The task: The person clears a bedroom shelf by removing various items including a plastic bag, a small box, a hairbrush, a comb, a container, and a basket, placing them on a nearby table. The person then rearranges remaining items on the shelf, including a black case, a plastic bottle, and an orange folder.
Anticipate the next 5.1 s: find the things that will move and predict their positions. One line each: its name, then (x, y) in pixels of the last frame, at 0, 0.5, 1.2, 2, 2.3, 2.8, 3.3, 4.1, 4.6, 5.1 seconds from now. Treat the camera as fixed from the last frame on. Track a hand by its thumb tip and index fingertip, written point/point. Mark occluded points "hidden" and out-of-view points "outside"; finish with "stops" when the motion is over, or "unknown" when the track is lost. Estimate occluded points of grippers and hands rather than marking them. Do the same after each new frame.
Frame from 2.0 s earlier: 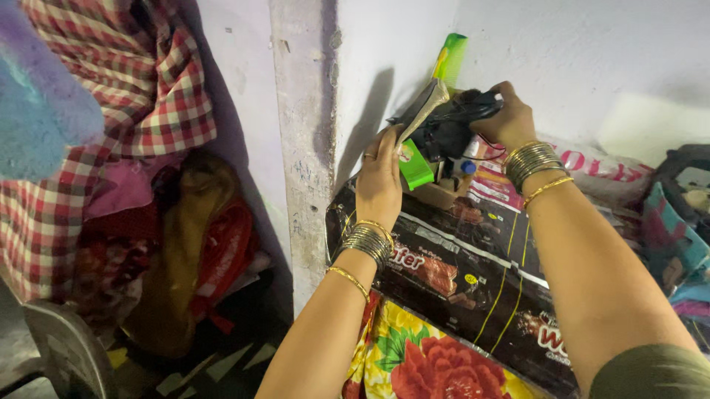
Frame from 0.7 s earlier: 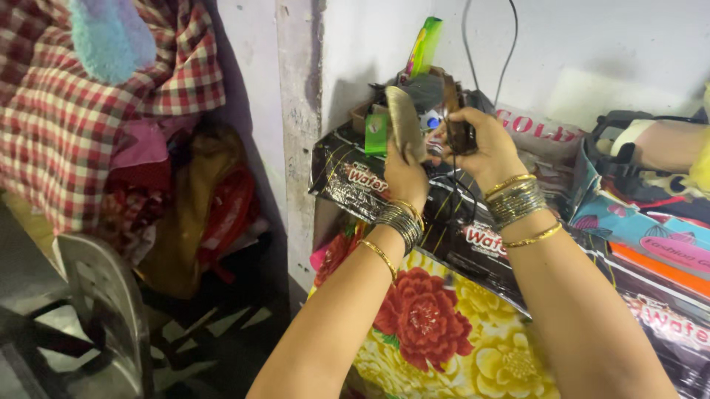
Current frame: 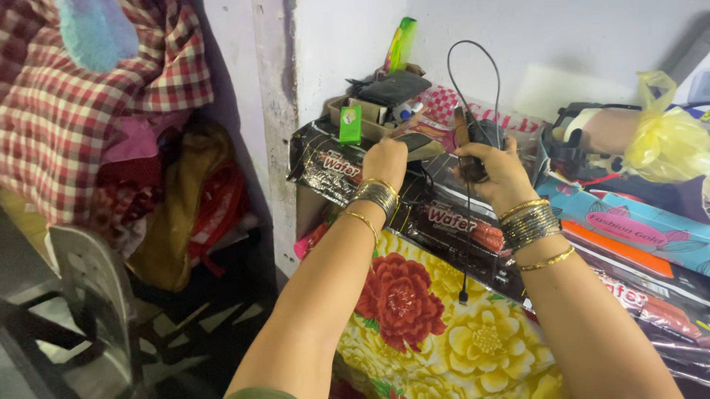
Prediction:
flat beige pouch with black cord: (417, 141) (343, 108) outside outside outside outside outside outside hidden hidden
black charger with cable and small phone: (477, 146) (397, 134) outside outside outside outside outside outside hidden hidden
small green box: (351, 123) (351, 123) hidden hidden hidden hidden hidden (334, 111) (323, 134) (334, 123)
left hand: (395, 150)/(394, 154) (317, 137)/(316, 132) outside outside outside outside outside (220, 208)/(229, 187) (256, 182)/(267, 167) (271, 134)/(276, 116)
right hand: (461, 151)/(493, 134) (387, 141)/(421, 114) (0, 227)/(31, 192) outside outside outside (35, 295)/(40, 279) (291, 146)/(299, 129) (325, 126)/(331, 118) (327, 127)/(335, 111)

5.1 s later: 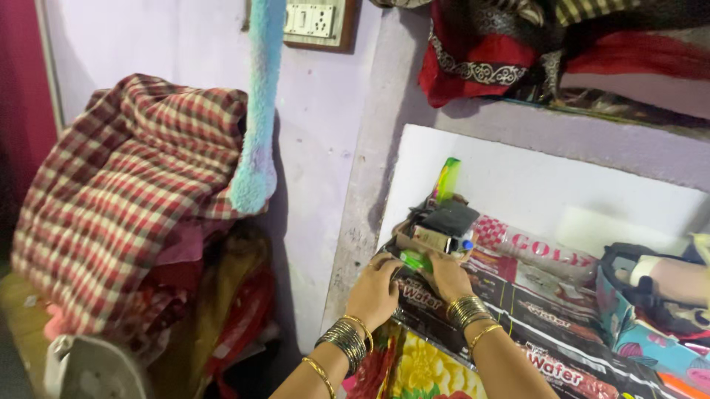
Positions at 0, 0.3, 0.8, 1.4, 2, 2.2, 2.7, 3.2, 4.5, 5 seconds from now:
small green box: (416, 262) (428, 220) (492, 91) (495, 96) (496, 105) (496, 105) hidden hidden hidden hidden
black wallet case: (449, 218) (449, 218) (449, 218) (449, 218) (449, 218) (449, 218) (449, 212) (442, 214) (440, 202) (308, 240)
left hand: (393, 285)/(398, 267) (407, 230)/(414, 199) (448, 106)/(461, 79) (453, 110)/(468, 72) (442, 156)/(468, 114) (442, 188)/(466, 159) (422, 238)/(434, 219) (433, 248)/(434, 222) (421, 224)/(414, 193) (294, 260)/(283, 236)
right hand: (421, 271)/(428, 254) (441, 231)/(445, 219) (509, 102)/(510, 84) (507, 93)/(509, 89) (497, 133)/(496, 133) (470, 177)/(470, 174) (459, 230)/(456, 221) (447, 226)/(440, 202) (463, 204)/(457, 194) (332, 236)/(315, 221)

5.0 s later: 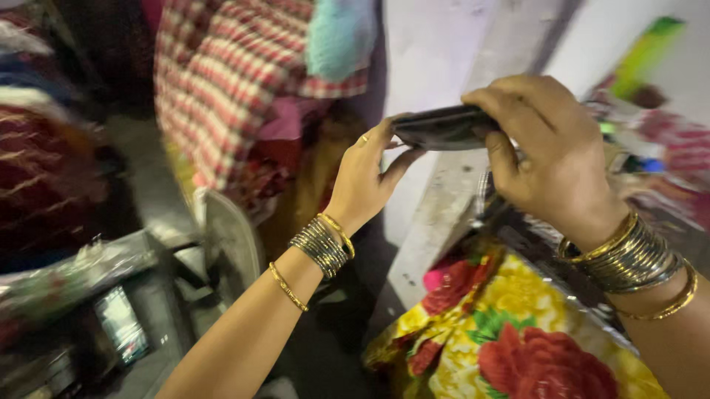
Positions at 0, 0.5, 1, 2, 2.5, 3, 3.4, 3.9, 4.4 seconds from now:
black wallet case: (444, 127) (207, 230) (159, 318) (117, 315) stops
pink plastic basket of toiletries: (627, 166) (627, 166) (627, 166) (627, 166) (627, 166) (627, 166) (577, 145) (590, 154) (641, 188)
left hand: (416, 154)/(406, 117) (210, 251)/(194, 234) (154, 326)/(148, 329) (172, 242)/(159, 223) (335, 171)/(342, 159) (504, 171)/(521, 165) (573, 188)/(574, 150) (580, 208)/(566, 137) (586, 210)/(568, 129)
right hand: (491, 129)/(473, 99) (229, 206)/(212, 184) (191, 340)/(167, 298) (209, 260)/(197, 238) (359, 187)/(358, 164) (561, 162)/(560, 147) (631, 172)/(624, 178) (647, 166)/(636, 176) outside/(706, 223)

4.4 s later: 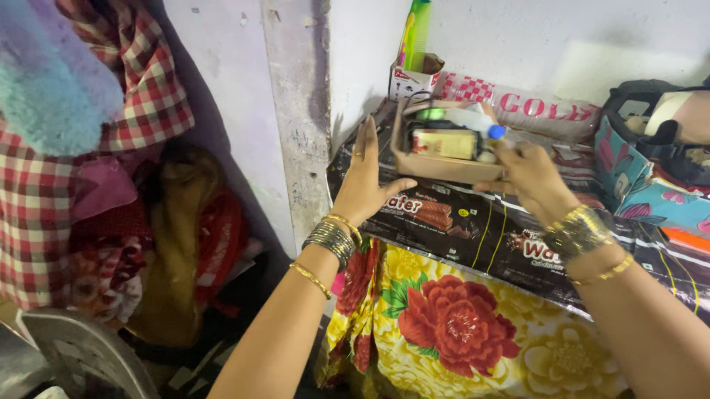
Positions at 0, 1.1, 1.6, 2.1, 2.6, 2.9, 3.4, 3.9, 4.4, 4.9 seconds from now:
pink plastic basket of toiletries: (449, 142) (472, 159) (475, 159) (475, 161) (466, 173) (438, 183) (411, 211) (401, 234) (226, 312) outside
left hand: (413, 183)/(367, 119) (407, 133)/(408, 134) (398, 127)/(397, 119) (435, 147)/(418, 142) (423, 158)/(411, 176) (393, 175)/(386, 186) (312, 206)/(320, 195) (305, 228)/(323, 221) (111, 385)/(131, 337) outside
right hand: (499, 141)/(493, 157) (528, 176)/(525, 190) (530, 178)/(527, 190) (527, 174)/(523, 190) (520, 181)/(518, 200) (498, 196)/(495, 215) (468, 236)/(463, 254) (462, 268)/(457, 286) (322, 324)/(324, 327) outside

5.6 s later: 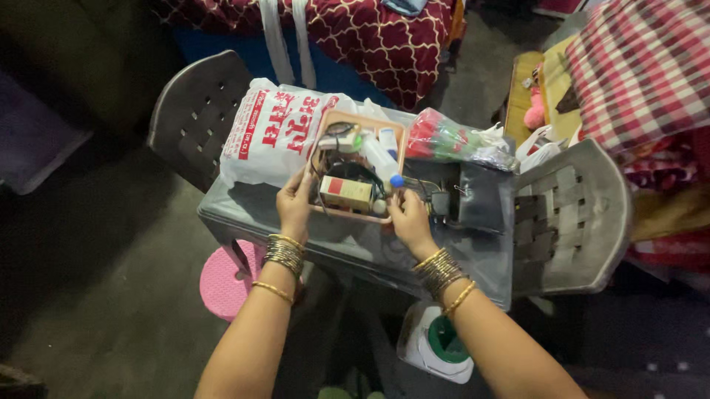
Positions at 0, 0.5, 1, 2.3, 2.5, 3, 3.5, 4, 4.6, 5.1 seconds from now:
pink plastic basket of toiletries: (357, 168) (360, 194) (371, 178) stops
left hand: (308, 177)/(311, 168) (317, 206)/(313, 201) (324, 183)/(326, 179) outside unknown
right hand: (392, 200)/(396, 199) (382, 226)/(386, 231) (406, 223)/(409, 229) outside unknown

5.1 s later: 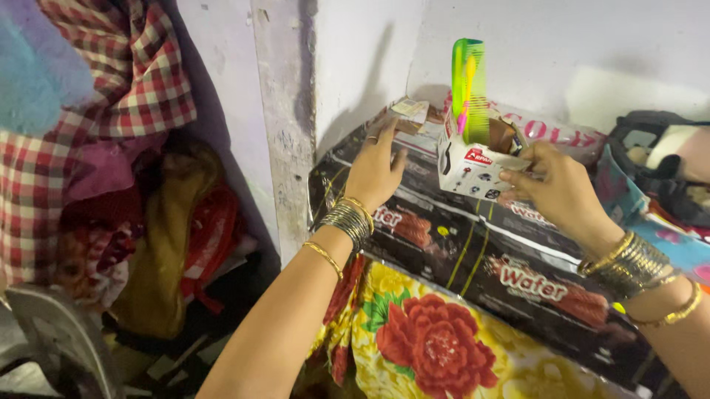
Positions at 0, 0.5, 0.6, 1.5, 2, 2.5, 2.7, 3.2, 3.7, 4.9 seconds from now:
small white carton holding green comb: (479, 158) (417, 223) (377, 234) outside outside outside outside outside hidden hidden
turquoise shoebox full of items: (660, 183) (660, 183) (660, 183) (660, 183) (660, 183) (660, 183) (660, 183) (660, 183) (660, 183) outside
left hand: (403, 152)/(392, 118) (369, 197)/(361, 168) (328, 217)/(321, 186) outside outside outside outside (141, 354)/(97, 313) (435, 294)/(441, 242) (648, 190)/(639, 198)
right hand: (505, 176)/(514, 168) (451, 259)/(458, 244) (415, 277)/(420, 263) outside outside outside outside (228, 348)/(217, 337) (492, 268)/(491, 255) outside

